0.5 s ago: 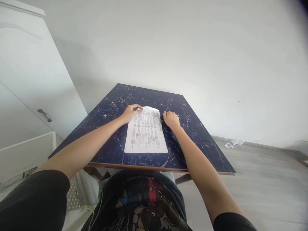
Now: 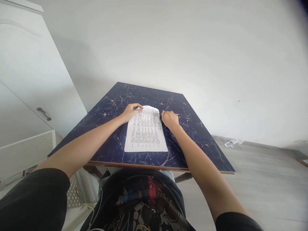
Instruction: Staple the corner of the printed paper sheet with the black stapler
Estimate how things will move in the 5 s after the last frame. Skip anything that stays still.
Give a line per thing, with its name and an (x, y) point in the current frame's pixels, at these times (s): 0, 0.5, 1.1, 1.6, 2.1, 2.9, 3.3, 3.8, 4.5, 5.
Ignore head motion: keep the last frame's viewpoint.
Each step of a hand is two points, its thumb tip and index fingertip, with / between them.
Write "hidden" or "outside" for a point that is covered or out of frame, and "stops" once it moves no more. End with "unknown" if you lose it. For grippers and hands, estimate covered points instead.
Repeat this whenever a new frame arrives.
printed paper sheet: (146, 130) (146, 130) (146, 131) (152, 126) stops
black stapler: (162, 117) (167, 117) (173, 118) (157, 115) (155, 118) (155, 118) (155, 118) (155, 117) (154, 111) (154, 110)
left hand: (143, 110)/(143, 110) (142, 111)/(143, 110) (145, 122)/(146, 118) (149, 125)/(149, 113) (149, 124)/(149, 116) (147, 123)/(148, 114) (147, 123)/(148, 115) (147, 123)/(148, 114) (142, 102)/(146, 109) (143, 108)/(142, 110)

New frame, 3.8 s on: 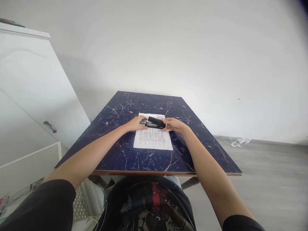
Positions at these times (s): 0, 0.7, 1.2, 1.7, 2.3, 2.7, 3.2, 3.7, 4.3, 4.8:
black stapler: (155, 123) (154, 116) (154, 116) (154, 124) stops
strip of staples: hidden hidden (142, 114) (137, 110) (151, 122) hidden hidden hidden hidden hidden
left hand: (148, 129)/(148, 120) (142, 109)/(147, 115) (144, 114)/(142, 116) (142, 109)/(142, 109) (154, 125)/(152, 127) (131, 109)/(134, 108) (131, 115)/(134, 114) (143, 115)/(141, 114) (143, 123)/(145, 121) (144, 126)/(146, 123)
right hand: (161, 122)/(159, 122) (162, 117)/(157, 115) (164, 117)/(156, 115) (157, 126)/(158, 124) (154, 124)/(151, 121) (170, 114)/(171, 114) (179, 118)/(180, 118) (179, 117)/(180, 116) (177, 118)/(176, 117) (176, 119)/(174, 119)

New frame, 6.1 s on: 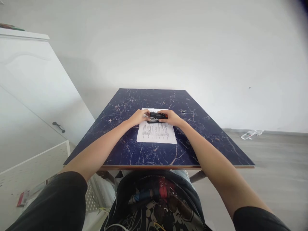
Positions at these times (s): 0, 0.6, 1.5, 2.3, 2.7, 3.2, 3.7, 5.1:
printed paper sheet: (156, 126) (153, 126) (155, 129) (189, 133) stops
black stapler: (157, 117) (180, 112) (150, 124) (187, 130) (187, 130) (187, 130) (187, 130) (179, 132)
left hand: (149, 119)/(150, 116) (144, 119)/(145, 112) (134, 111)/(132, 109) (135, 112)/(132, 110) (135, 112)/(132, 110) (107, 98)/(111, 102) (77, 112)/(79, 109) (77, 112)/(78, 112)
right hand: (159, 121)/(156, 114) (179, 113)/(180, 109) (149, 128)/(150, 124) (195, 111)/(194, 114) (198, 114)/(202, 118) (197, 115)/(200, 119) (197, 119)/(199, 119) (169, 134)/(167, 129)

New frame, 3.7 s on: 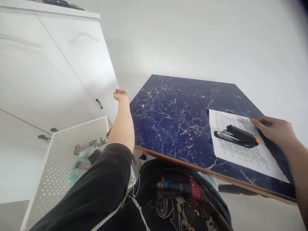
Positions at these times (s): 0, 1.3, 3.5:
black stapler: (238, 136) (222, 133) (151, 121)
left hand: (115, 91)/(117, 89) (115, 92)/(116, 92) (125, 83)/(126, 84)
right hand: (251, 123)/(254, 124) (212, 133)/(206, 127) (155, 96)/(157, 95)

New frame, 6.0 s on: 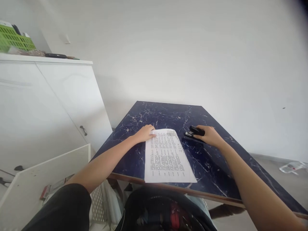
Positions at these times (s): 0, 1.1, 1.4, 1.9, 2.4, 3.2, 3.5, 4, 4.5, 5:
black stapler: (195, 133) (185, 134) (179, 134) (176, 134) (175, 134) (174, 135) (174, 135) (184, 132) (193, 131) (201, 134)
left hand: (156, 136)/(155, 132) (157, 133)/(160, 131) (157, 134)/(159, 131) (158, 133)/(160, 131) (158, 133)/(161, 131) (158, 133)/(161, 131) (158, 133)/(161, 131) (158, 134)/(160, 132) (163, 145)/(166, 137) (163, 144)/(166, 137)
right hand: (194, 135)/(194, 132) (179, 130)/(187, 136) (174, 127)/(183, 135) (173, 127)/(177, 136) (173, 128)/(177, 136) (172, 130)/(174, 136) (171, 132)/(174, 135) (182, 135)/(181, 130) (192, 135)/(193, 128) (184, 132)/(175, 133)

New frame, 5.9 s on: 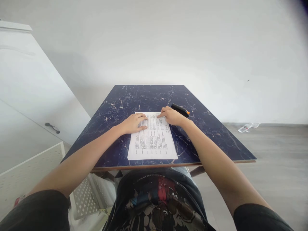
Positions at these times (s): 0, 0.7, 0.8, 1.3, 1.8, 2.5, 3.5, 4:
printed paper sheet: (152, 135) (152, 135) (152, 135) (152, 133) (155, 129) stops
black stapler: (180, 111) (180, 111) (180, 111) (177, 110) (158, 112) (155, 118) (154, 118) (155, 111)
left hand: (147, 127)/(149, 120) (147, 127)/(149, 120) (147, 127)/(149, 120) (147, 129)/(149, 121) (149, 129)/(148, 116) (148, 127)/(147, 116) (145, 125)/(144, 115) (140, 111)/(141, 108)
right hand: (168, 117)/(157, 118) (167, 114)/(156, 114) (169, 109)/(160, 108) (176, 115)/(177, 110) (159, 115)/(159, 112) (167, 117)/(163, 114) (162, 115)/(160, 114) (157, 113)/(156, 111)

